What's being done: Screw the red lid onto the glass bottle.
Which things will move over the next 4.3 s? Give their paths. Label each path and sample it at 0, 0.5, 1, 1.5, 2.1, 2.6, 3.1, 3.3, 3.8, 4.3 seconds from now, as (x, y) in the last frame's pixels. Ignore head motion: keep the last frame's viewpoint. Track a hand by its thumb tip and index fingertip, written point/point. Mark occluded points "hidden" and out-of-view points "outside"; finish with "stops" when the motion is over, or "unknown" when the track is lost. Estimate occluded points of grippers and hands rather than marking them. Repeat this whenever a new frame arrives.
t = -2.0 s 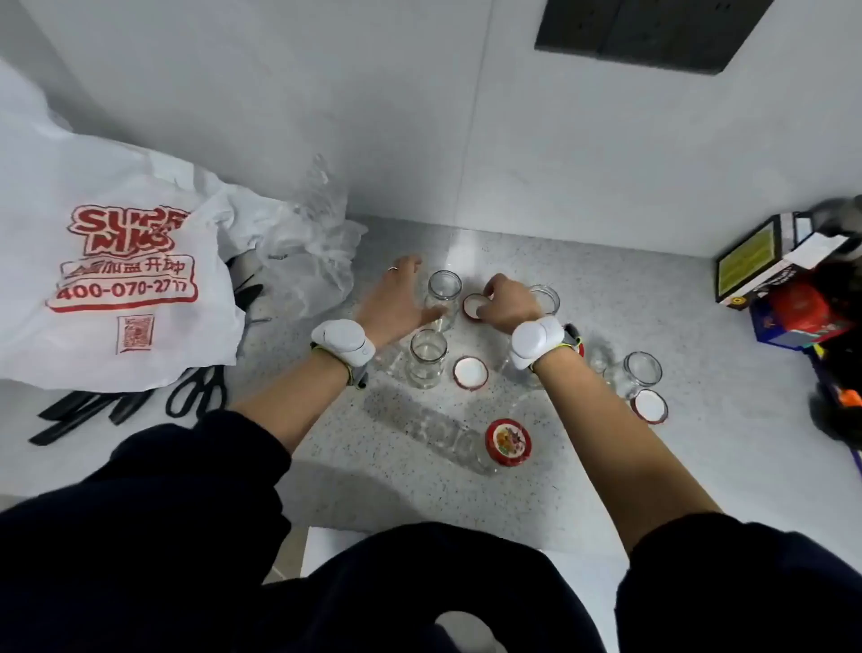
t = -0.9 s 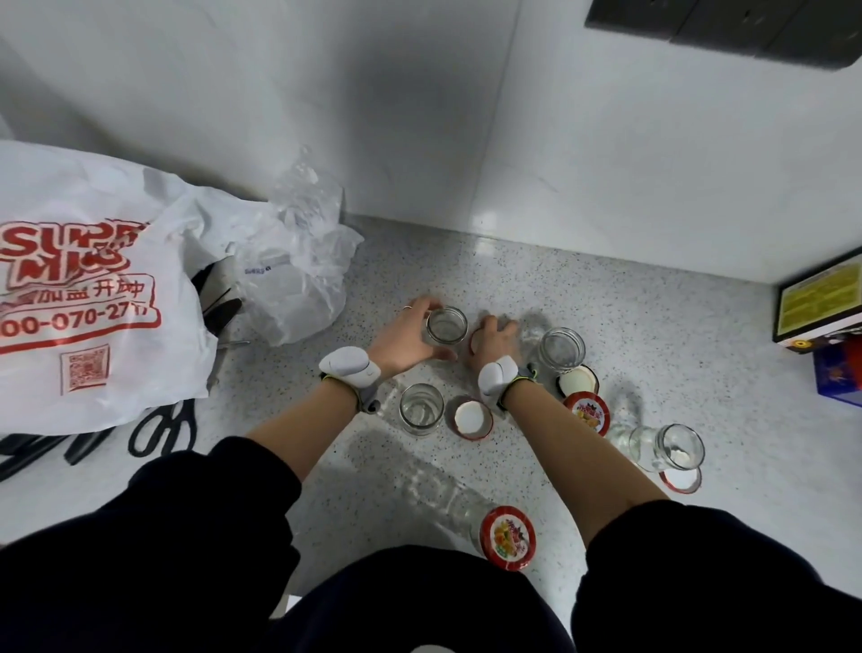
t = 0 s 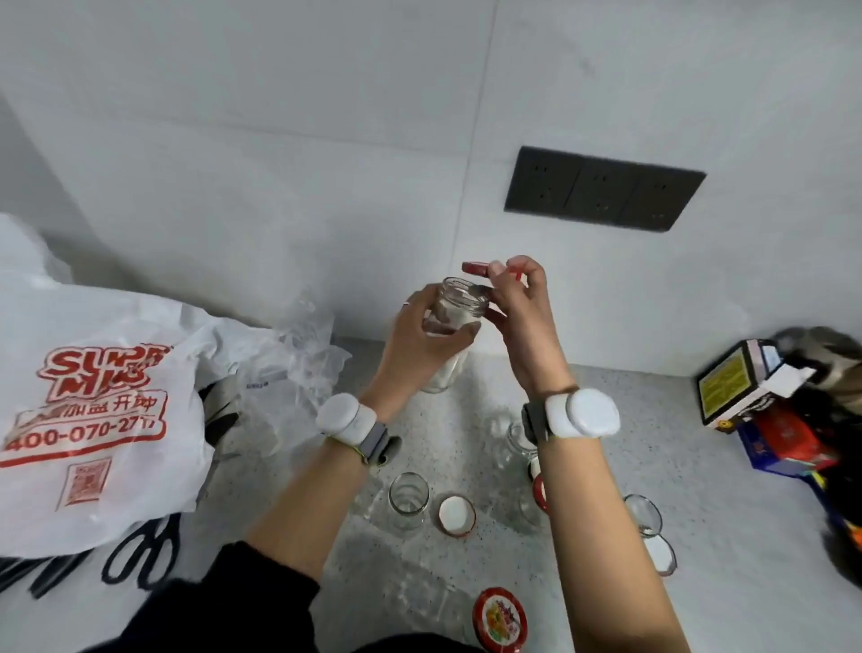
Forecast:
clear glass bottle: (450, 334) (440, 353) (428, 373) (424, 377) (430, 387) (430, 384) (428, 387) (426, 386) (427, 393) (432, 394)
red bottle lid: (488, 271) (495, 314) (480, 326) (477, 339) (476, 356) (485, 356) (478, 359) (476, 357) (472, 371) (472, 373)
left hand: (474, 324)/(461, 302) (484, 353)/(469, 312) (487, 374)/(468, 316) (483, 383)/(465, 321) (484, 399)/(469, 338) (474, 400)/(462, 336) (478, 403)/(466, 338) (476, 401)/(463, 336) (474, 410)/(468, 345) (476, 408)/(460, 362)
right hand: (492, 266)/(503, 266) (481, 323)/(496, 301) (470, 352)/(473, 296) (460, 363)/(466, 300) (463, 376)/(469, 335) (482, 390)/(477, 323) (476, 391)/(470, 329) (473, 389)/(468, 326) (456, 396)/(462, 350) (456, 392)/(449, 338)

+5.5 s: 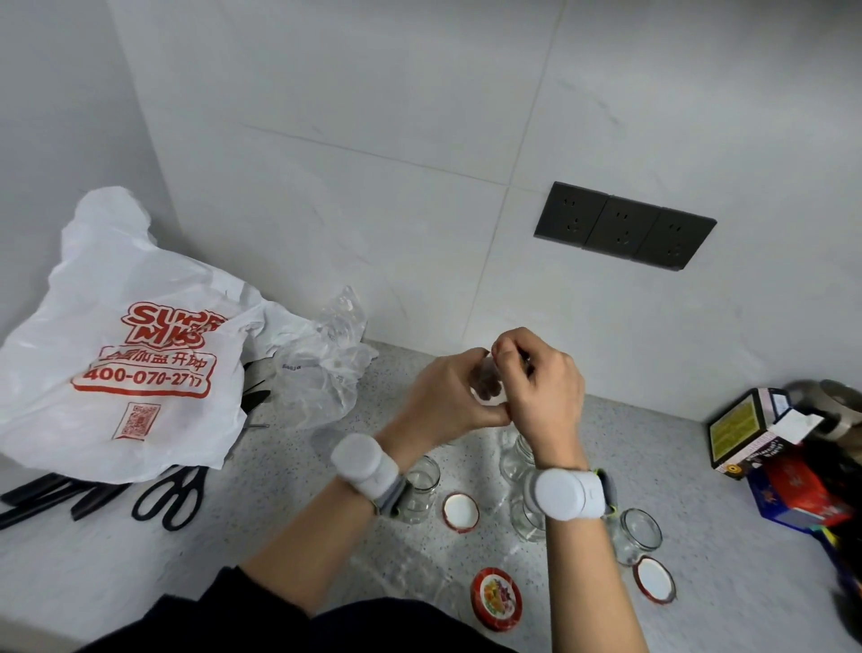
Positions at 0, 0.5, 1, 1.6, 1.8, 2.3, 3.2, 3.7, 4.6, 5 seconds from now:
clear glass bottle: (481, 386) (477, 388) (471, 390) (445, 412) (438, 421) (429, 432) (437, 445) stops
red bottle lid: (509, 361) (510, 363) (498, 360) (454, 387) (445, 398) (438, 409) (449, 417) stops
clear glass bottle: (419, 489) (419, 489) (419, 489) (419, 489) (419, 489) (419, 489) (419, 489) (416, 487) (425, 418) (437, 407)
red bottle lid: (461, 510) (461, 510) (461, 510) (461, 510) (461, 510) (461, 510) (461, 510) (453, 508) (464, 377) (474, 361)
left hand: (518, 407)/(498, 385) (510, 411)/(494, 379) (504, 402)/(483, 368) (450, 422)/(443, 385) (448, 426)/(440, 393) (441, 436)/(436, 405) (398, 475)/(406, 437) (412, 517)/(426, 464) (456, 414)/(457, 389) (468, 405)/(469, 371)
right hand: (508, 341)/(498, 345) (491, 346)/(497, 351) (468, 350)/(482, 346) (431, 412)/(454, 376) (426, 418)/(447, 385) (424, 430)/(440, 402) (446, 491)/(476, 463) (448, 526)/(473, 471) (459, 395)/(473, 372) (468, 393)/(481, 340)

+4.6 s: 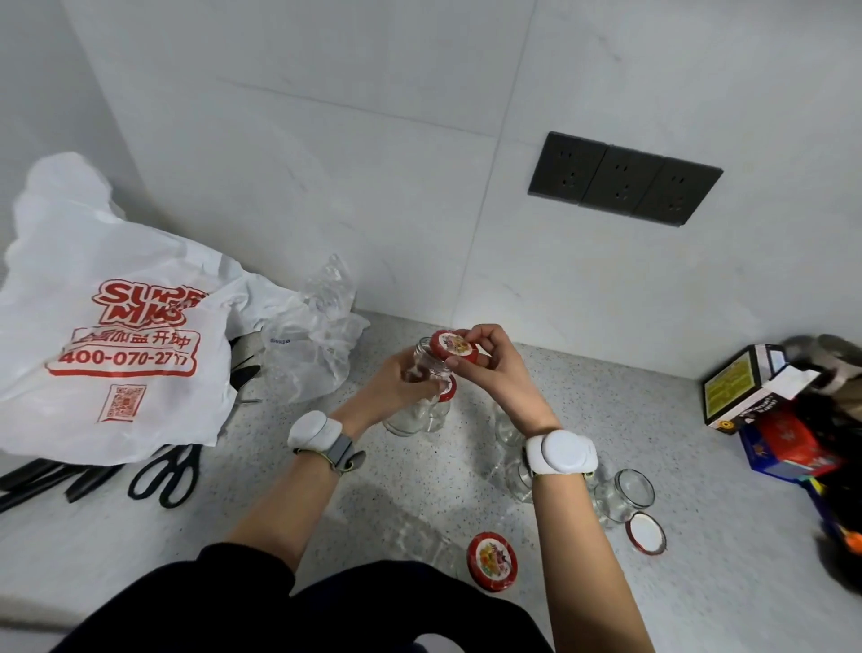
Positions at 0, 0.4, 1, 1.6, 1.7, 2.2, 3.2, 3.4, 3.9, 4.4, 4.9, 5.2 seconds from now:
red bottle lid: (454, 347) (463, 332) (459, 347) (471, 337) (482, 329) (461, 347) (476, 338) (457, 352) (465, 357) stops
left hand: (447, 385)/(448, 360) (459, 376)/(458, 342) (465, 388)/(463, 348) (459, 382)/(460, 353) (456, 378)/(456, 353) (467, 386)/(462, 355) (450, 385)/(450, 356) (460, 391)/(458, 366) (467, 399)/(463, 369) (472, 401)/(461, 377) (467, 397)/(454, 372) (471, 403)/(457, 380)
right hand: (450, 366)/(464, 342) (457, 365)/(470, 309) (448, 371)/(449, 322) (470, 355)/(466, 312) (473, 347)/(472, 306) (454, 371)/(455, 327) (465, 366)/(465, 316) (451, 375)/(448, 327) (458, 379)/(453, 329) (461, 365)/(464, 343) (456, 383)/(455, 332) (451, 373)/(456, 344)

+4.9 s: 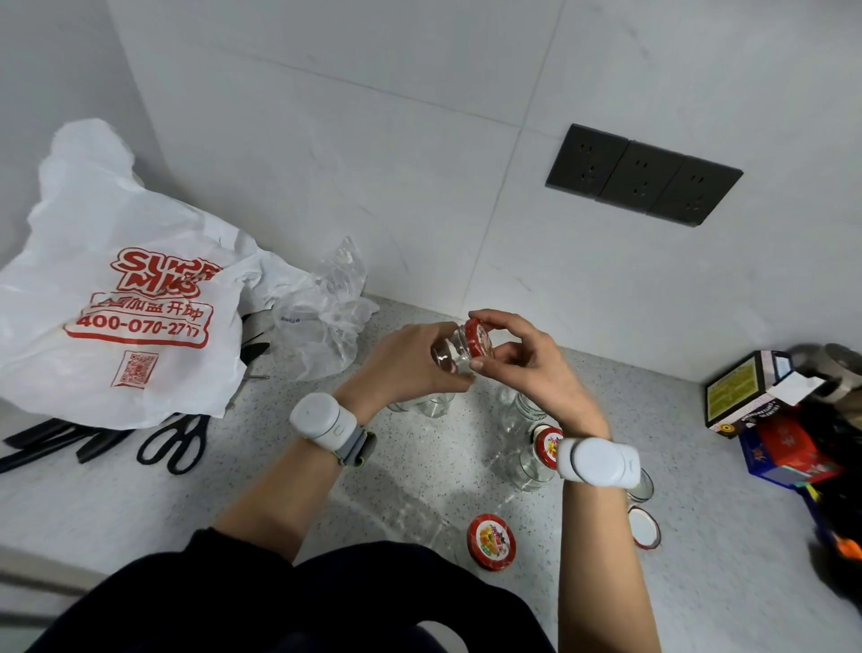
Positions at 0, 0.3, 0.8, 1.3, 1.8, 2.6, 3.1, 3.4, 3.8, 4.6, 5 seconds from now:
clear glass bottle: (434, 365) (437, 369) (433, 369) (433, 367) (431, 374) (427, 381) (425, 386) (423, 390) (424, 397) (433, 422) (420, 452)
red bottle lid: (478, 341) (481, 340) (486, 332) (479, 343) (473, 354) (463, 355) (464, 360) (464, 363) (465, 366) (452, 400) (433, 434)
left hand: (477, 379)/(465, 354) (481, 385)/(468, 363) (467, 384)/(464, 363) (475, 383)/(469, 354) (471, 392)/(458, 364) (469, 393)/(459, 370) (477, 391)/(462, 359) (463, 397)/(461, 372) (459, 411)/(459, 387) (469, 438)/(460, 389) (434, 472)/(431, 433)
right hand: (468, 364)/(469, 314) (463, 355)/(470, 327) (475, 353)/(475, 309) (473, 365)/(469, 317) (464, 370)/(466, 338) (456, 365)/(454, 330) (459, 337)/(467, 336) (446, 355)/(450, 330) (447, 357)/(458, 356) (424, 411)/(440, 386) (414, 455)/(421, 410)

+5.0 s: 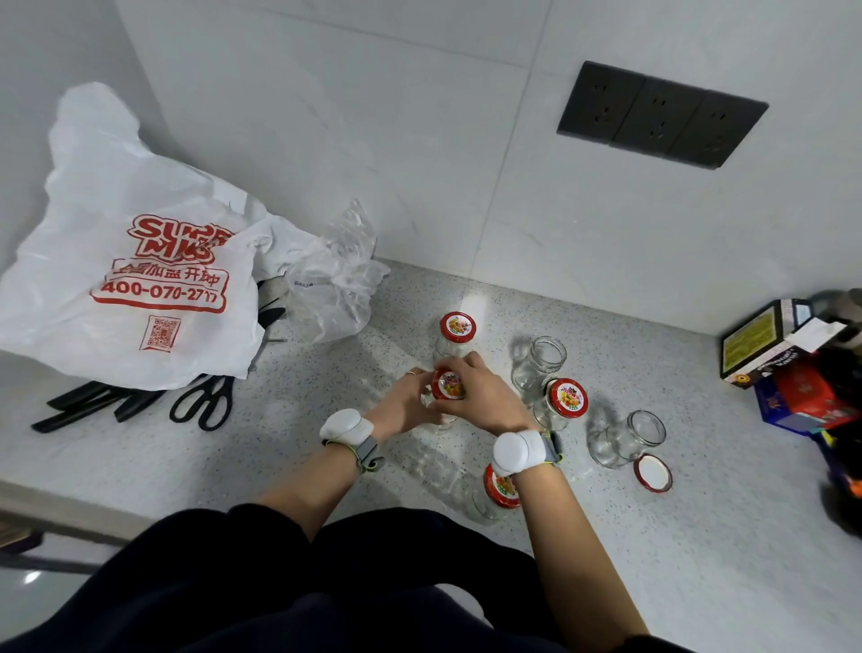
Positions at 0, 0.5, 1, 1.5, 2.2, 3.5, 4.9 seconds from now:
clear glass bottle: (481, 497) (481, 497) (481, 497) (481, 497) (489, 488) (461, 329) (459, 339)
red bottle lid: (502, 487) (502, 487) (502, 487) (502, 487) (516, 466) (487, 308) (487, 321)
left hand: (450, 421)/(447, 386) (435, 428)/(431, 394) (437, 429)/(431, 384) (469, 503)/(475, 454) (516, 515)/(527, 482) (494, 348)/(484, 323) (494, 353)/(481, 334)
right hand: (431, 404)/(436, 363) (420, 417)/(432, 374) (440, 400)/(454, 364) (479, 458)/(495, 436) (516, 499)/(509, 449) (476, 323)/(479, 293) (475, 336)/(478, 304)

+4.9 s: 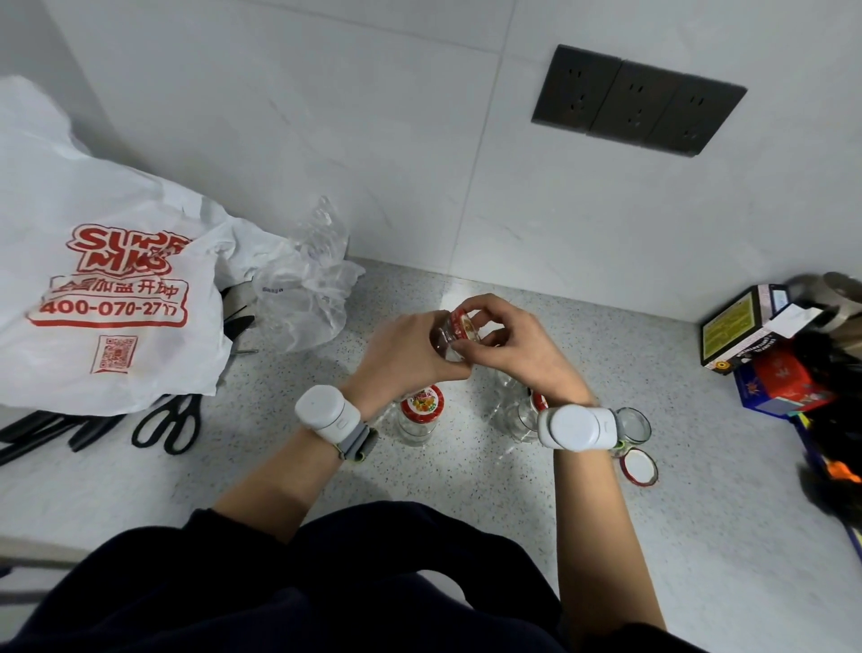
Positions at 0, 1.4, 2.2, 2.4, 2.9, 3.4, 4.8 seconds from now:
clear glass bottle: (438, 343) (434, 341) (453, 347) (452, 349) (456, 350) (455, 350) (447, 351)
red bottle lid: (465, 330) (460, 324) (491, 320) (481, 335) (483, 338) (483, 337) (476, 338)
left hand: (474, 363)/(459, 342) (474, 366)/(465, 320) (498, 364)/(476, 343) (494, 365)/(478, 338) (498, 365)/(482, 336) (492, 373)/(482, 342) (487, 375)/(476, 353)
right hand: (452, 347)/(455, 312) (452, 350)/(455, 295) (480, 338)/(481, 306) (482, 358)/(470, 307) (488, 365)/(474, 312) (481, 365)/(467, 312) (471, 361)/(469, 319)

